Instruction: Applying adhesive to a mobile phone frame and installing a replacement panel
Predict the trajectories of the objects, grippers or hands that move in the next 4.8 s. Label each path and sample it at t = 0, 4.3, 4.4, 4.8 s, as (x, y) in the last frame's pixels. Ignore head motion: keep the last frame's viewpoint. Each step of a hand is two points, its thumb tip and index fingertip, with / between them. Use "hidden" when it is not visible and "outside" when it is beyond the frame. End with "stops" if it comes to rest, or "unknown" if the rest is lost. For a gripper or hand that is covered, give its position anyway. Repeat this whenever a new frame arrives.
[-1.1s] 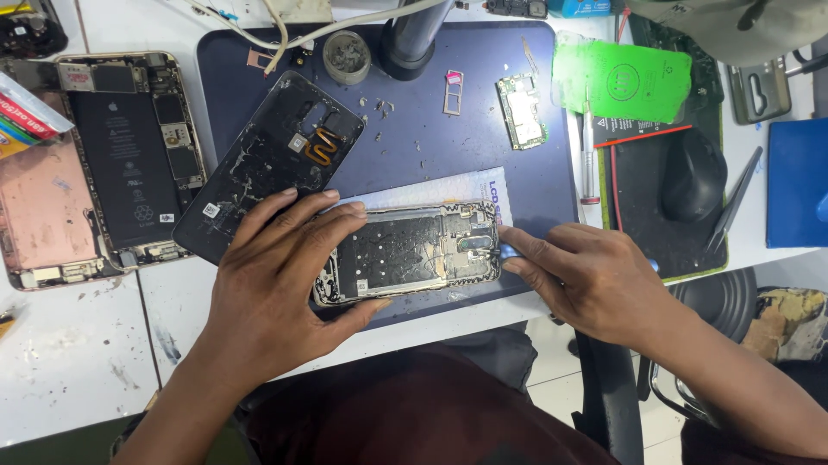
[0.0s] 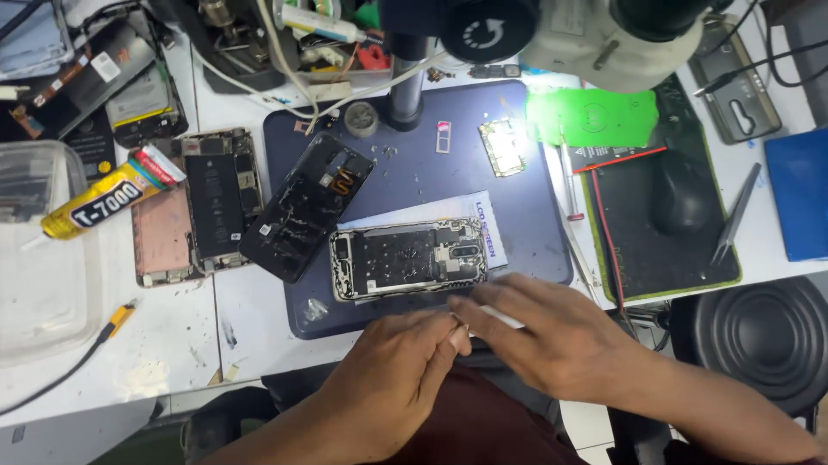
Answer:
right hand: (487, 337)/(465, 303) (656, 190)/(681, 158) (654, 190)/(683, 158) (569, 308)/(552, 292)

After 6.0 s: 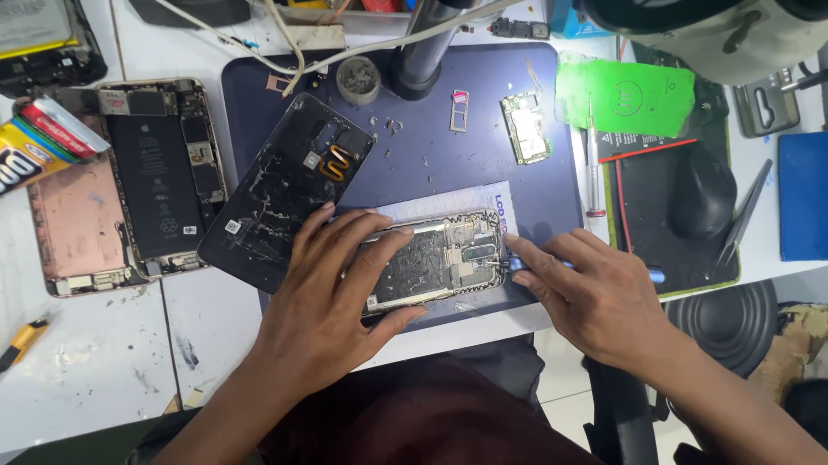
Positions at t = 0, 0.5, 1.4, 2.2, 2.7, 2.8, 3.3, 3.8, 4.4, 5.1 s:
blue-handled metal tool: (580, 269) (577, 266) (576, 267) (560, 289) (560, 293) (559, 293) (558, 299) (554, 305) stops
left hand: (427, 304)/(407, 238) (426, 304)/(407, 240) (426, 305)/(402, 243) (430, 303)/(401, 255) (429, 303)/(400, 255) (428, 303)/(400, 257) (429, 303)/(400, 258) (431, 305)/(401, 266) (429, 305)/(396, 260) (430, 305)/(397, 259)
right hand: (521, 277)/(509, 238) (516, 275)/(506, 240) (513, 277)/(505, 239) (510, 277)/(507, 243) (507, 282)/(504, 244) (506, 282)/(504, 245) (504, 284)/(504, 247) stops

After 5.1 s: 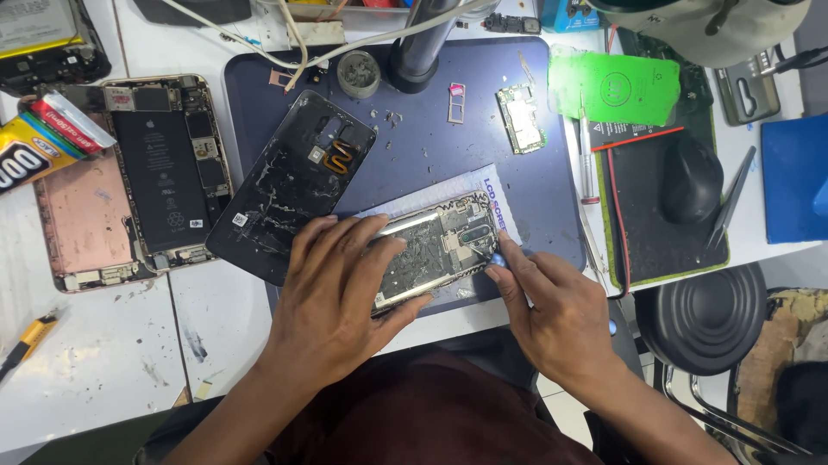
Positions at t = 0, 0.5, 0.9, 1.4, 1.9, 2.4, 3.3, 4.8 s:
blue-handled metal tool: (550, 289) (550, 291) (588, 277) (520, 373) (529, 367) (561, 331) (609, 277) (591, 228)
left hand: (430, 292)/(398, 246) (430, 291)/(398, 248) (429, 291)/(399, 234) (499, 345)/(519, 342) (488, 361)/(471, 384) (444, 363)/(440, 380) (450, 306)/(412, 204) (425, 293)/(405, 209)
right hand: (495, 271)/(500, 237) (494, 272)/(499, 239) (535, 271)/(527, 246) (481, 389)/(482, 350) (517, 359)/(500, 336) (717, 171)/(725, 221) (580, 277)/(543, 237) (526, 251)/(513, 225)

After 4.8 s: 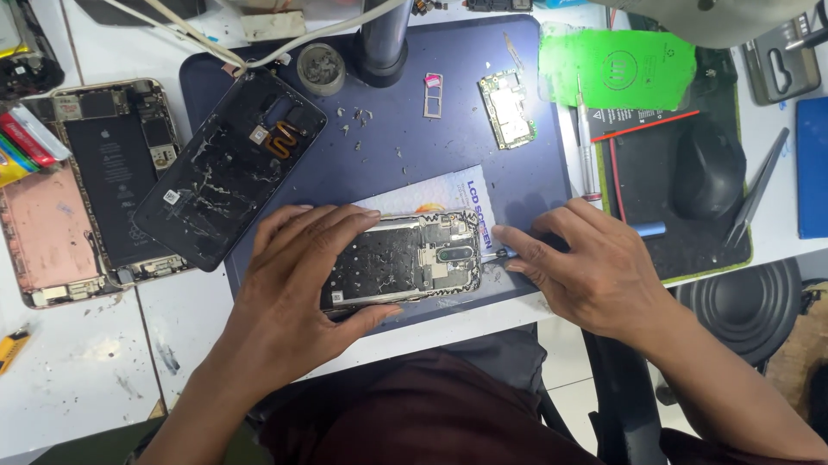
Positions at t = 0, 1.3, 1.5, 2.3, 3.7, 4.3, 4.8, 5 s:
blue-handled metal tool: (577, 242) (572, 256) (572, 255) (669, 234) (661, 202) stops
phone back cover, white outside and black inside: (230, 169) (230, 169) (230, 169) (230, 169) (415, 236) (374, 189) (383, 188) (383, 185)
left hand: (400, 307)/(373, 220) (402, 305)/(372, 230) (400, 305)/(371, 230) (411, 313)/(366, 228) (358, 301)/(323, 269) (324, 220)/(326, 206) (320, 219)/(321, 210) (317, 214)/(316, 208)
right hand: (513, 259)/(498, 232) (504, 264)/(487, 232) (503, 266)/(486, 232) (681, 211)/(638, 185) (516, 263)/(501, 254) (476, 215)/(478, 198) (447, 206)/(449, 204) (441, 213)/(442, 207)

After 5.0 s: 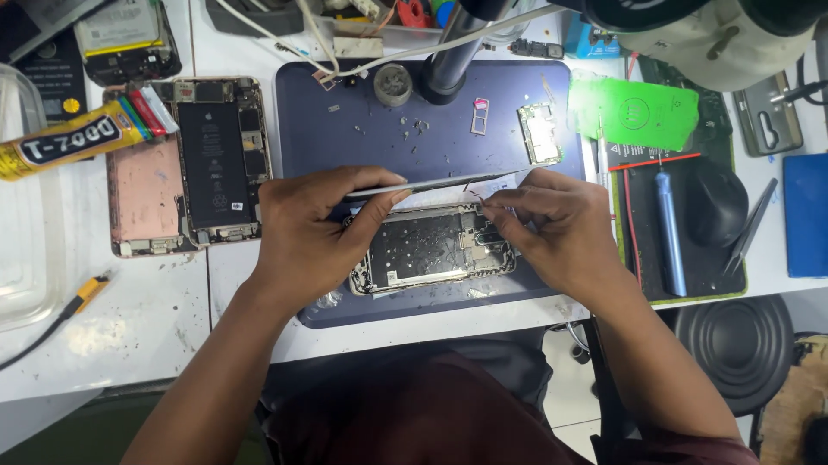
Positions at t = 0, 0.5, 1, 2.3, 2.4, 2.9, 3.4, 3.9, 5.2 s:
phone back cover, white outside and black inside: (436, 183) (440, 181) (440, 185) (435, 182) (434, 180) (453, 175) (441, 174) (443, 174) (449, 171)
left hand: (402, 187)/(402, 182) (401, 190)/(399, 181) (402, 189)/(399, 183) (394, 181)/(391, 172) (393, 181)/(391, 169) (395, 185)/(390, 179) stops
right hand: (487, 208)/(488, 203) (492, 219)/(484, 213) (520, 244)/(481, 208) (526, 243)/(480, 210) (527, 243)/(483, 210) (522, 227)/(491, 207) (532, 224)/(496, 205) (521, 215)/(486, 208) (490, 260)/(507, 247)

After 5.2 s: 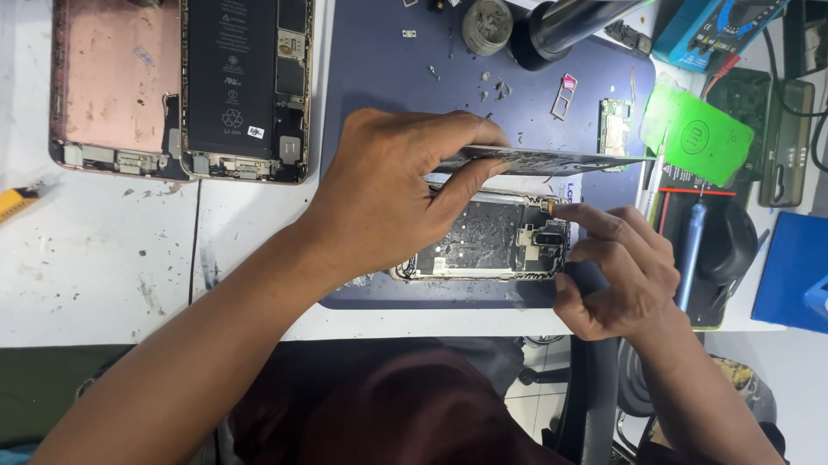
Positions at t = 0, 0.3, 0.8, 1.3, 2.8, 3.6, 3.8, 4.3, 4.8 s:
phone back cover, white outside and black inside: (543, 160) (542, 161) (541, 161) (547, 178) (521, 249) (514, 247) (521, 248) (519, 240) (527, 244)
left hand: (508, 163)/(501, 156) (506, 163)/(500, 157) (505, 162)/(497, 159) (498, 175)/(510, 162) (476, 296)/(505, 223) (472, 295)/(492, 237) (484, 299)/(491, 241) (520, 288)/(517, 240) (521, 287)/(521, 242)
right hand: (563, 272)/(577, 260) (560, 268)/(576, 259) (562, 282)/(573, 262) (667, 288)/(664, 245) (557, 294)/(589, 249) (567, 287)/(580, 243) (568, 288)/(590, 239) (614, 275)/(634, 238) (684, 241)/(712, 210)

